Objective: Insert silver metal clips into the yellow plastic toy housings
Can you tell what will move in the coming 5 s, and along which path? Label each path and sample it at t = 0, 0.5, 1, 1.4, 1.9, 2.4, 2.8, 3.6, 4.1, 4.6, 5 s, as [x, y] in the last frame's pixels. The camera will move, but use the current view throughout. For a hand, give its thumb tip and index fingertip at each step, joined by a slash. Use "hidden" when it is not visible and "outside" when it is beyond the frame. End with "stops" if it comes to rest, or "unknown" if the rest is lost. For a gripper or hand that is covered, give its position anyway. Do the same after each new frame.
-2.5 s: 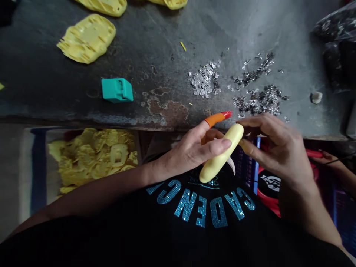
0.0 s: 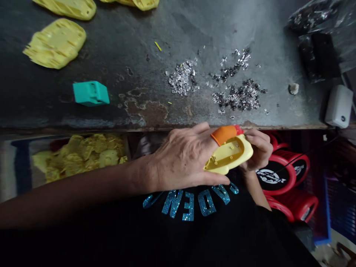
yellow plastic toy housing: [229, 155] [212, 147] [204, 132] [185, 121] [191, 134] [191, 146] [198, 146] [197, 144] [199, 142] [201, 142] [190, 131]
left hand: [224, 176]/[230, 141] [211, 175]/[216, 130] [180, 168]/[196, 107] [159, 103]/[197, 102] [181, 102]/[211, 123] [184, 110]/[221, 130] [195, 114]/[218, 126] [191, 120]/[208, 117] [189, 157]/[204, 137] [191, 153]/[204, 131] [177, 109]/[200, 106]

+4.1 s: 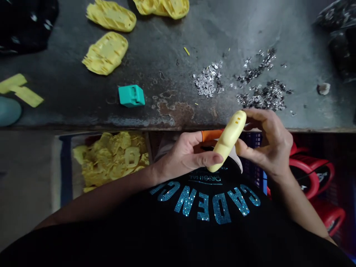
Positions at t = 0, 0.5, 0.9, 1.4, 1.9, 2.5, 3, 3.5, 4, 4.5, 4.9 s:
yellow plastic toy housing: [228, 141] [229, 141] [217, 131] [199, 124] [193, 125] [175, 129] [178, 126] [179, 126] [192, 133] [203, 141] [209, 148]
left hand: [222, 154]/[230, 137] [223, 151]/[231, 130] [210, 109]/[224, 106] [191, 99]/[203, 106] [177, 110]/[202, 111] [160, 112]/[185, 107] [163, 110]/[185, 105] [164, 109]/[187, 106] [181, 115]/[203, 116] [191, 121]/[212, 120] [198, 129]/[220, 127]
right hand: [232, 139]/[238, 117] [234, 139]/[243, 117] [296, 118]/[294, 116] [307, 111]/[304, 109] [249, 116]/[247, 116] [227, 101]/[223, 101] [235, 98]/[226, 95] [234, 99]/[231, 98] [235, 130]/[233, 132] [235, 132]/[237, 137] [218, 137]/[221, 138]

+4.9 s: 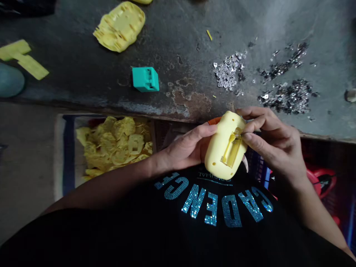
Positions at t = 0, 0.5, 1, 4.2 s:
yellow plastic toy housing: [226, 145] [229, 146] [228, 144] [186, 135]
left hand: [221, 124]/[238, 124] [226, 125]/[244, 127] [223, 124]/[231, 122] [187, 155]/[160, 109]
right hand: [240, 135]/[242, 136] [240, 133]/[242, 137] [238, 134]/[241, 137] [226, 133]/[230, 111]

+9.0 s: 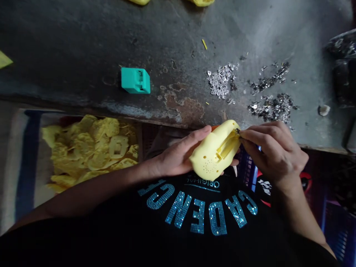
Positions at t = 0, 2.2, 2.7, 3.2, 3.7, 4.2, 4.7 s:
yellow plastic toy housing: [216, 151] [181, 116] [189, 113] [217, 141] [224, 150] [221, 149] [221, 147]
silver metal clip: hidden hidden hidden [229, 131] [236, 137] hidden hidden
left hand: [217, 131]/[236, 132] [171, 138]/[179, 95] [167, 97]/[197, 96] [214, 120]/[232, 135] [223, 128]/[242, 141] [220, 126]/[240, 137] [216, 126]/[237, 137]
right hand: [242, 139]/[237, 135] [211, 120]/[212, 117] [229, 97]/[227, 98] [234, 134]/[231, 134] [242, 138]/[241, 138] [240, 129]/[237, 133] [231, 138]/[232, 125]

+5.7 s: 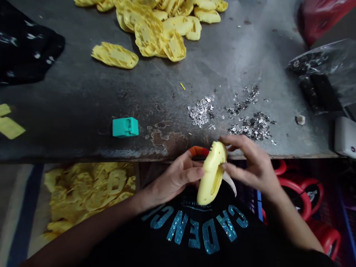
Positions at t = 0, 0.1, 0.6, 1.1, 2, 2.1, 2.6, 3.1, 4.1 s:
yellow plastic toy housing: [212, 174] [201, 158] [195, 154] [203, 175] [201, 173] [201, 174] [203, 178] [207, 177] [203, 175]
silver metal clip: hidden hidden [221, 134] [214, 164] [213, 163] [212, 163] hidden hidden [212, 164]
left hand: [205, 168]/[210, 154] [192, 151]/[203, 139] [183, 139]/[205, 143] [192, 157]/[216, 162] [185, 157]/[216, 159] [186, 158]/[217, 160] [189, 162]/[220, 164] [199, 179]/[209, 157] [191, 164]/[213, 160]
right hand: [224, 159]/[224, 138] [234, 130]/[232, 124] [223, 136]/[221, 135] [219, 171]/[212, 171] [222, 166]/[211, 166] [221, 168]/[209, 166] [223, 168]/[209, 167] [220, 168]/[216, 173] [216, 166]/[215, 168]

